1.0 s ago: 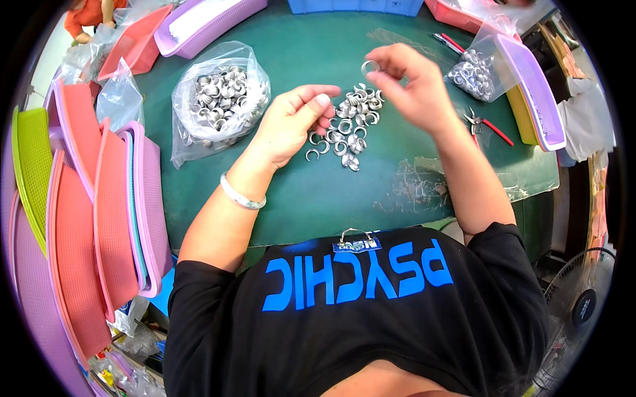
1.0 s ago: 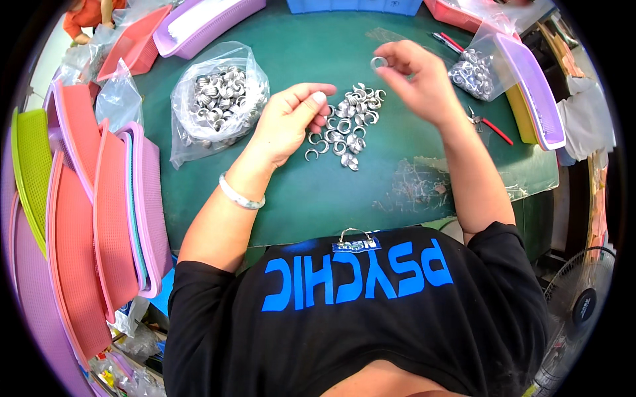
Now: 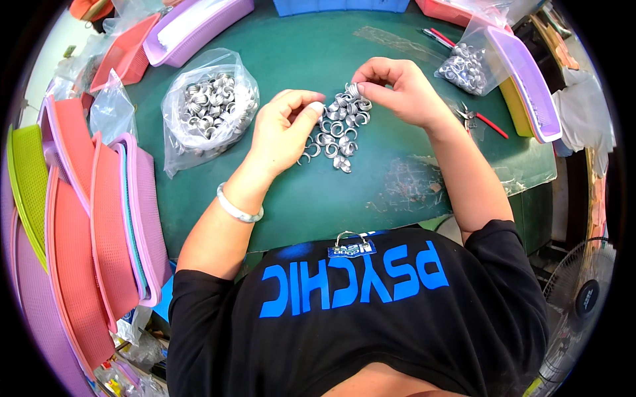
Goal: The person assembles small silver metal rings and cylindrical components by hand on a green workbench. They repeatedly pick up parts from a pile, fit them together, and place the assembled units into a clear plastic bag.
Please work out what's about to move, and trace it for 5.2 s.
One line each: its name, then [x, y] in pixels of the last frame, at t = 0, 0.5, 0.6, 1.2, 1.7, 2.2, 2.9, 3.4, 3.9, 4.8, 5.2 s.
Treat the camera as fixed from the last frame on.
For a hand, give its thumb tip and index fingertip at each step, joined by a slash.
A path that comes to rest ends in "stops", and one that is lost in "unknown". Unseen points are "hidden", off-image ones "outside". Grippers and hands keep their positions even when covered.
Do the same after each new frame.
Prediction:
silver metal ring: [394, 76] [408, 83] stops
silver metal ring: [355, 89] [334, 104] [334, 104] [332, 102] hidden hidden hidden hidden hidden [305, 121] [306, 122]
silver metal ring: hidden hidden hidden hidden hidden [346, 76] [323, 93] [323, 96] [323, 96] [316, 95] [315, 104]
left hand: [318, 107]/[321, 102] [337, 117]/[336, 108] [336, 117]/[334, 108] [330, 113]/[334, 95] [307, 100]/[322, 94] [323, 107]/[330, 102] [312, 91]/[327, 95] [324, 99]/[324, 93] [327, 101]/[328, 87] [308, 97]/[321, 91] [310, 106]/[322, 95]
right hand: [361, 90]/[358, 87] [342, 104]/[334, 96] [344, 105]/[334, 97] [341, 115]/[331, 82] [365, 82]/[356, 76] [356, 80]/[348, 78] [336, 104]/[329, 104] [337, 106]/[328, 95] [339, 108]/[329, 95] [363, 79]/[355, 72] [358, 100]/[353, 88]

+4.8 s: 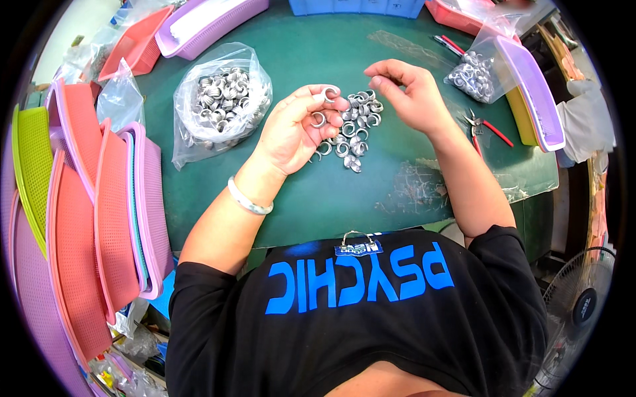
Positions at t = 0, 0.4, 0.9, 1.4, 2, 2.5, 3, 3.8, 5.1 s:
silver metal ring: [318, 119] [319, 121] [320, 127] [321, 134] [323, 133] [323, 132] hidden hidden hidden
silver metal ring: [330, 94] [328, 104] [326, 115] [324, 127] [325, 125] [325, 123] hidden hidden hidden
silver metal ring: hidden [362, 98] [349, 100] [337, 104] [343, 104] [339, 100] [343, 99] hidden hidden
left hand: [322, 96]/[334, 91] [323, 105]/[335, 95] [338, 102]/[345, 113] [325, 96]/[347, 112] [329, 96]/[344, 110] [327, 97]/[347, 103] [337, 105]/[344, 98] [345, 110]/[349, 105] [342, 111]/[349, 112]
right hand: [375, 81]/[368, 74] [369, 102]/[365, 90] [354, 108]/[351, 85] [347, 119]/[341, 100] [347, 113]/[353, 100] [352, 106]/[355, 97] [384, 77]/[374, 69] [366, 110]/[357, 111] [358, 117]/[344, 69]

